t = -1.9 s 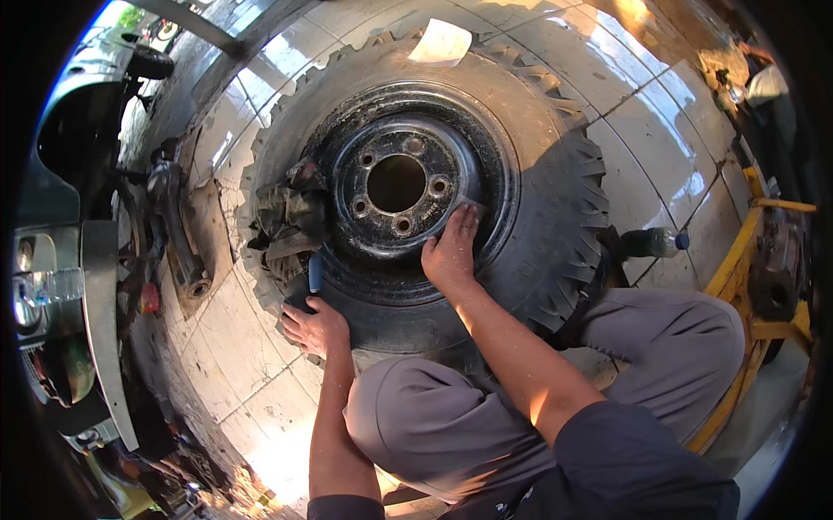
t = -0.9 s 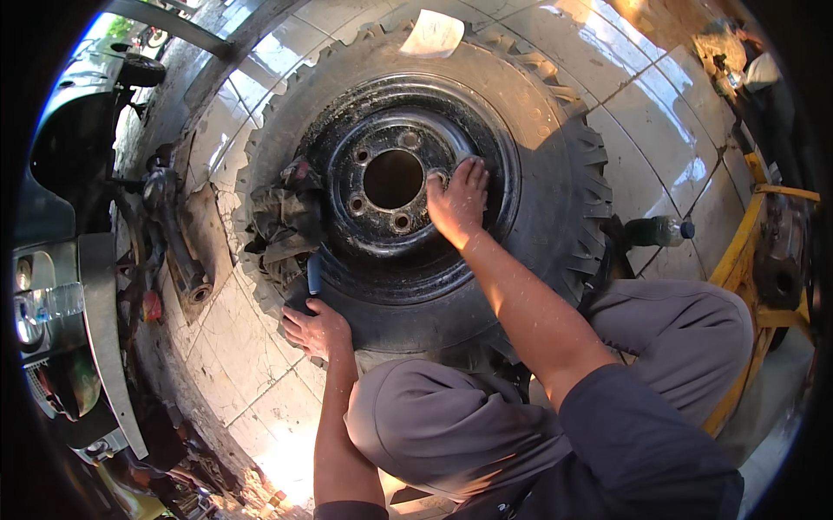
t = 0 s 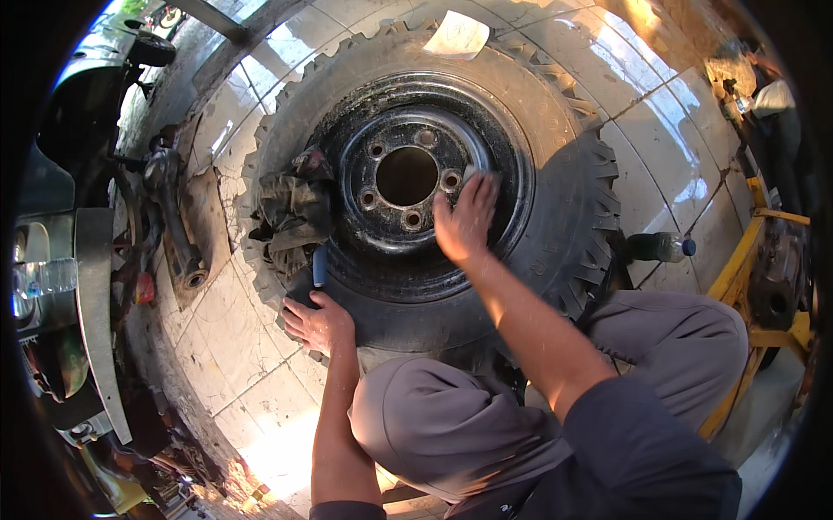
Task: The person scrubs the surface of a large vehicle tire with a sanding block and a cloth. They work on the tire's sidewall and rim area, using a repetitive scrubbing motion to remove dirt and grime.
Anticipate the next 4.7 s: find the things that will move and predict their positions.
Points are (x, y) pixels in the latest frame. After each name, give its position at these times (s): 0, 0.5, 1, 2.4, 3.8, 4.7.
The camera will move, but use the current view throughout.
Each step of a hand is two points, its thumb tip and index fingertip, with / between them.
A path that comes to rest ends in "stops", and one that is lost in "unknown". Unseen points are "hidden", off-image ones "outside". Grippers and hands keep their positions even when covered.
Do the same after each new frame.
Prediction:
small sandpaper sheet: (478, 179) (471, 199) (473, 179) (484, 162) (488, 180) (473, 182)
left hand: (313, 292)/(283, 301) (309, 297)/(281, 306) (312, 298)/(283, 306) (315, 292)/(286, 299) (498, 198)/(493, 174) (475, 200)/(478, 166)
right hand: (438, 195)/(480, 173) (429, 215)/(470, 187) (433, 199)/(476, 173) (449, 171)/(485, 150) (572, 193)/(594, 181) (574, 197)/(597, 183)

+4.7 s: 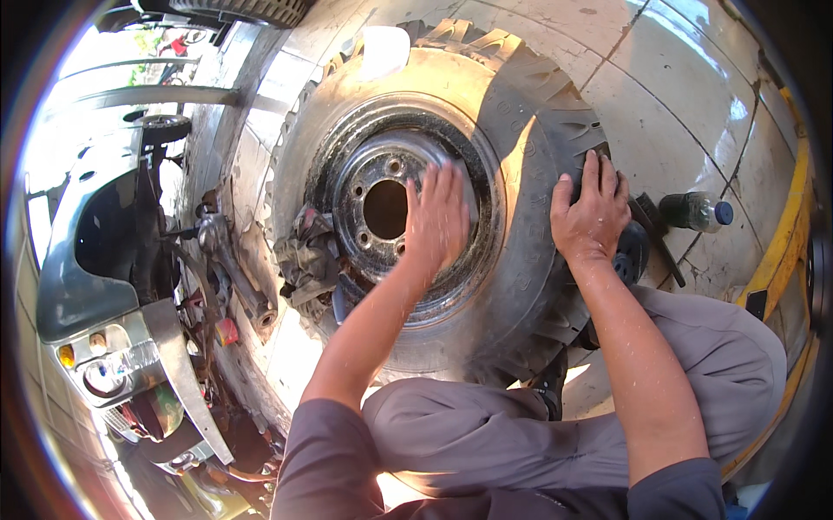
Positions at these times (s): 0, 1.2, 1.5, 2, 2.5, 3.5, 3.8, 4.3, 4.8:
small sandpaper sheet: (458, 191) (462, 230) (463, 209) (462, 195) (459, 186) (459, 224) (461, 169) (460, 183) (458, 175)
left hand: (466, 210)/(459, 173) (461, 241)/(465, 205) (464, 227)/(463, 192) (461, 215)/(459, 178) (454, 200)/(448, 165) (463, 237)/(456, 200) (464, 176)/(455, 145) (460, 194)/(459, 162) (455, 186)/(450, 153)

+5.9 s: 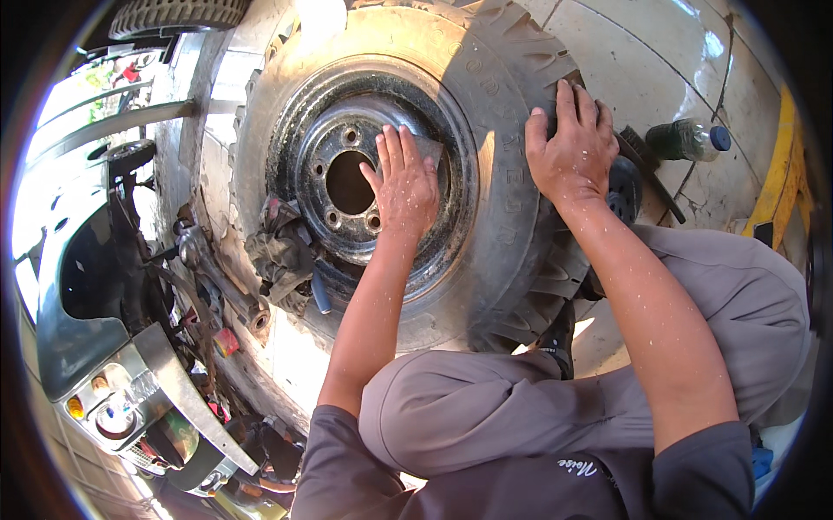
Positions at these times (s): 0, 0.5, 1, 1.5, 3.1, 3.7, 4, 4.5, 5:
small sandpaper sheet: (423, 152) (416, 146) (419, 154) (424, 177) (421, 141) (410, 127) (424, 148) (430, 161) (433, 162)
left hand: (427, 160)/(399, 129) (421, 151)/(387, 128) (425, 157)/(390, 138) (434, 182)/(397, 160) (428, 148)/(390, 131) (418, 136)/(378, 124) (425, 148)/(387, 133) (437, 166)/(398, 149) (436, 166)/(397, 147)

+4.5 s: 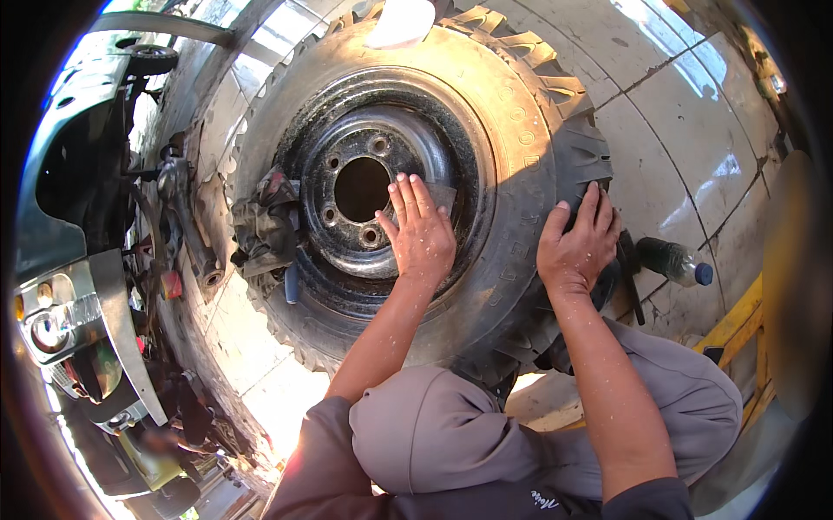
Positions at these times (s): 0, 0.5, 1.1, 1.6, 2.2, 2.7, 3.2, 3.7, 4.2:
small sandpaper sheet: (436, 199) (438, 201) (428, 221) (438, 203) (429, 220) (434, 207) (429, 201) (409, 236) (388, 250)
left hand: (441, 206)/(411, 177) (439, 205)/(410, 174) (427, 229)/(399, 199) (437, 216)/(411, 182) (428, 235)/(405, 199) (435, 225)/(413, 187) (437, 217)/(411, 180) (416, 246)/(394, 210) (395, 260)/(372, 227)

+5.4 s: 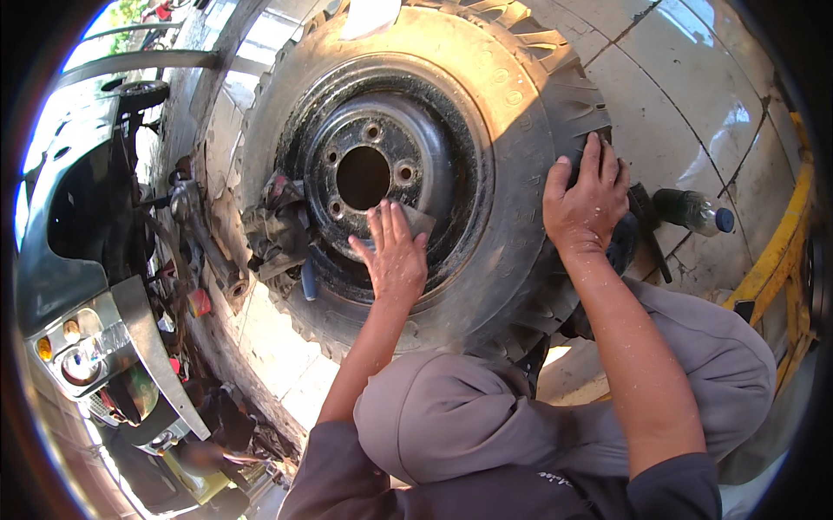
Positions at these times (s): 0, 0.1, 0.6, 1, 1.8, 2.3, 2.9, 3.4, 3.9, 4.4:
small sandpaper sheet: (415, 224) (421, 208) (417, 216) (419, 153) (418, 198) (418, 163) (420, 174) (411, 146) (424, 189) (405, 192)
left hand: (420, 233)/(391, 203) (429, 215)/(399, 186) (424, 224)/(393, 199) (429, 166)/(394, 147) (438, 208)/(402, 184) (442, 176)/(406, 154) (437, 187)/(405, 161) (437, 161)/(405, 135) (436, 198)/(405, 170) (423, 215)/(411, 195)

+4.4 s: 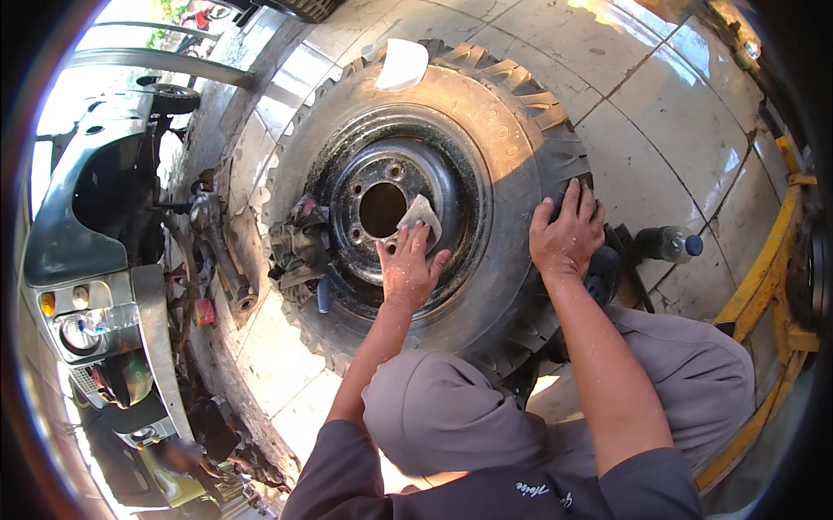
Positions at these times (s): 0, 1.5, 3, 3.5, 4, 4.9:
small sandpaper sheet: (420, 220) (411, 284) stops
dark crumpled rag: (299, 246) (242, 235) (402, 144) (454, 246) (422, 142) (340, 252)
left hand: (432, 247)/(423, 229) (246, 270)/(221, 263) (397, 134)/(379, 121) (449, 260)/(449, 233) (415, 139)/(399, 127) (317, 258)/(301, 248)

